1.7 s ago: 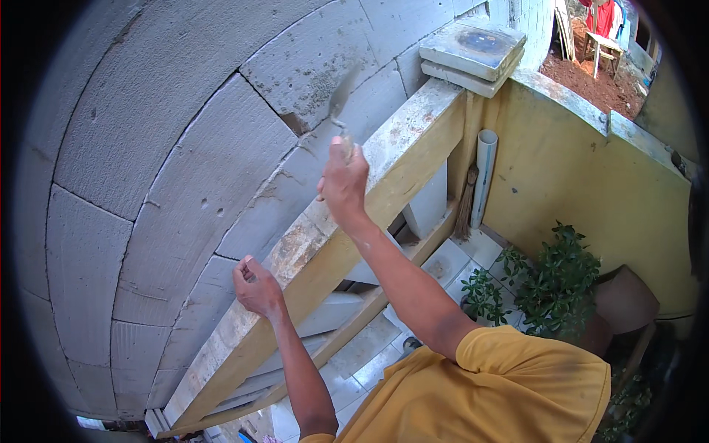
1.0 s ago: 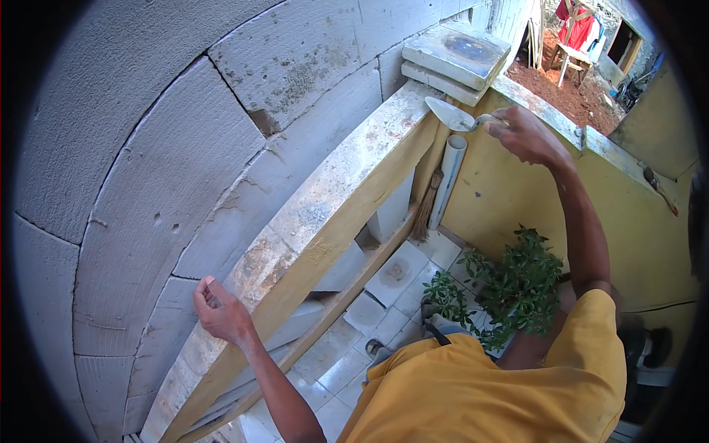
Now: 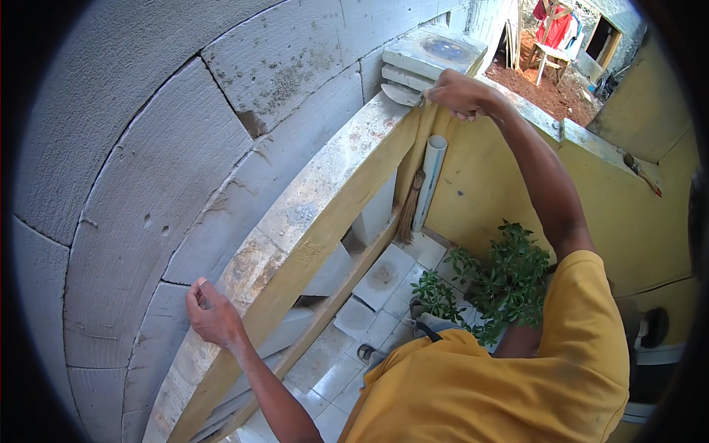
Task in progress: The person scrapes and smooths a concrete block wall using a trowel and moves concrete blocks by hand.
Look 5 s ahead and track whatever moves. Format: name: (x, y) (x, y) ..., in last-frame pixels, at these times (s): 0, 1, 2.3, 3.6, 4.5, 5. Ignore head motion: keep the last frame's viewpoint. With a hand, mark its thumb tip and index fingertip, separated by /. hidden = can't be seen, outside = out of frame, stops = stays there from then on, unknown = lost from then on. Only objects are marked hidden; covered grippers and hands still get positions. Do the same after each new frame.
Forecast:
metal trowel with wooden handle: (410, 97) (431, 96) (518, 80) (522, 78) (472, 93) (427, 110)
left hand: (202, 278)/(201, 281) (197, 283)/(195, 286) (177, 320)/(173, 326) (215, 266)/(204, 265) (258, 200)/(251, 207) unknown
right hand: (432, 88)/(455, 104) (468, 117)/(471, 124) (526, 100)/(535, 103) (532, 101)/(540, 104) (493, 87)/(495, 85) (415, 117)/(412, 115)

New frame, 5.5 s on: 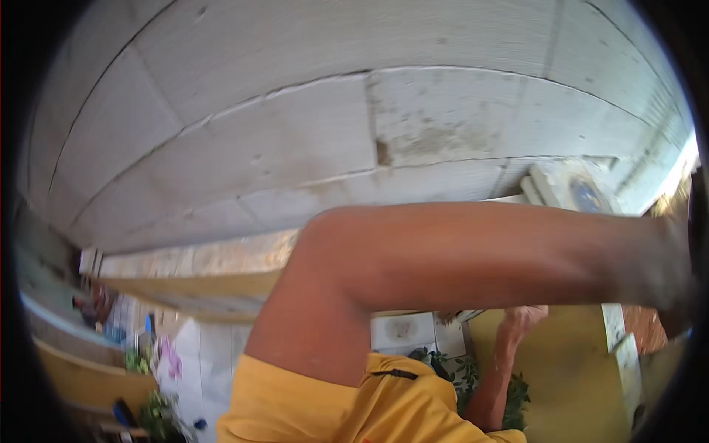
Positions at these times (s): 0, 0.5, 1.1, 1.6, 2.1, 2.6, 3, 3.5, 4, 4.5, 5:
metal trowel with wooden handle: (560, 173) (578, 85) (625, 29) hidden hidden hidden hidden hidden hidden hidden hidden
right hand: (529, 273)/(528, 270) (580, 132)/(589, 128) (625, 53)/(626, 57) unknown

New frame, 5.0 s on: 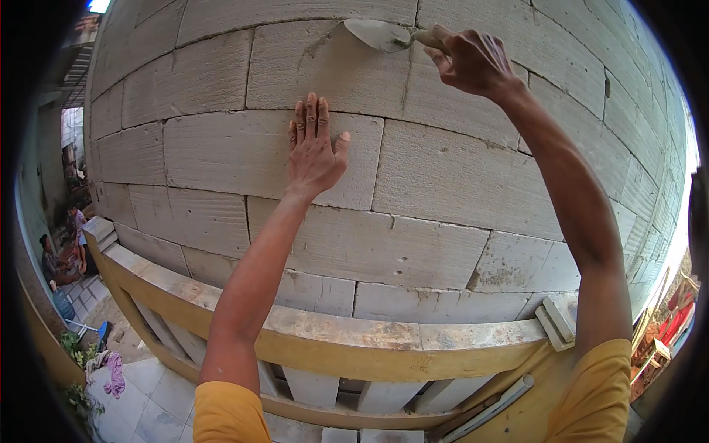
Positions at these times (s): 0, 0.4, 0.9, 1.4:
metal trowel with wooden handle: (394, 40) (375, 52) (430, 90) (465, 245)
left hand: (343, 132)/(320, 95) (345, 133)/(320, 96) (348, 135)/(322, 97) (342, 158)/(313, 125)
right hand: (431, 58)/(425, 39) (425, 61)/(420, 51) (475, 109)/(470, 82) (504, 259)/(499, 234)

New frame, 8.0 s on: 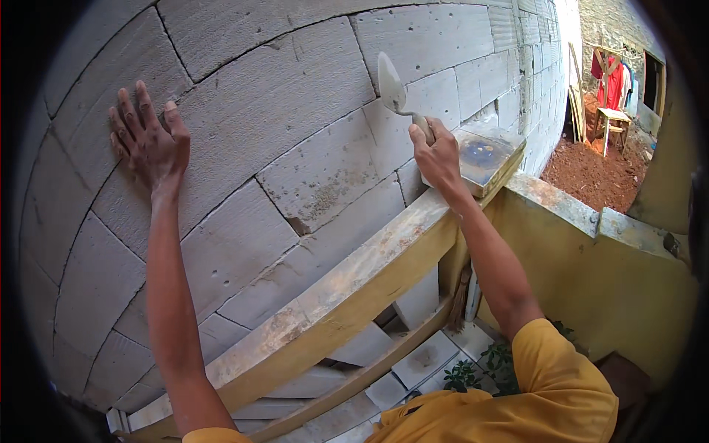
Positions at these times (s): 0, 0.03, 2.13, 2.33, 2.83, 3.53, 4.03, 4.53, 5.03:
metal trowel with wooden handle: (395, 100) (383, 94) (575, 173) (565, 157) (542, 127) (491, 20) outside outside outside
left hand: (169, 101)/(138, 77) (169, 101)/(138, 77) (308, 118)/(289, 91) (444, 157)/(444, 135) (468, 145)/(465, 135) (466, 154)/(461, 144) stops
right hand: (412, 126)/(418, 122) (404, 118)/(411, 113) (570, 167)/(574, 158) (569, 170)/(576, 167) (548, 143)/(555, 139) (502, 30)/(507, 35) outside/(504, 2) outside outside

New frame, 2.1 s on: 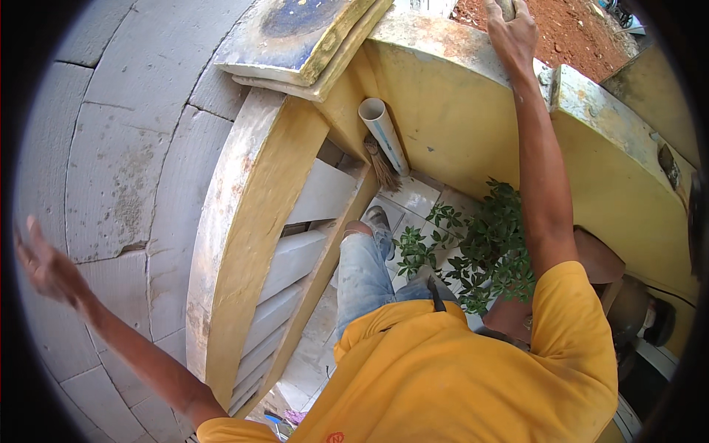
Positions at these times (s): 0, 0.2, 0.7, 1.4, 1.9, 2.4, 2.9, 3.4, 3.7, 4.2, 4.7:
metal trowel with wooden handle: (505, 8) outside outside hidden hidden hidden hidden hidden hidden outside outside
right hand: outside (492, 3)/outside outside unknown

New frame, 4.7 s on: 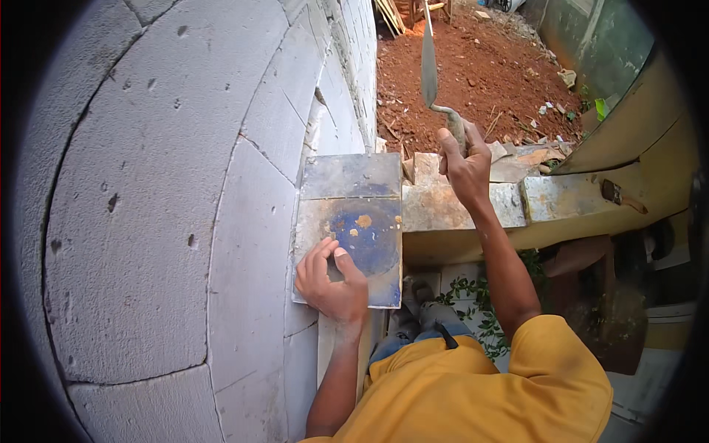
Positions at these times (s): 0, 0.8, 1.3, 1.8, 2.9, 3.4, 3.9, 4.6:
metal trowel with wooden handle: (431, 94) outside outside outside outside (424, 45) (496, 239) (566, 229)
right hand: (443, 126)/(443, 123) outside outside outside outside outside/(411, 3) (523, 261)/(528, 243) (576, 249)/(569, 259)

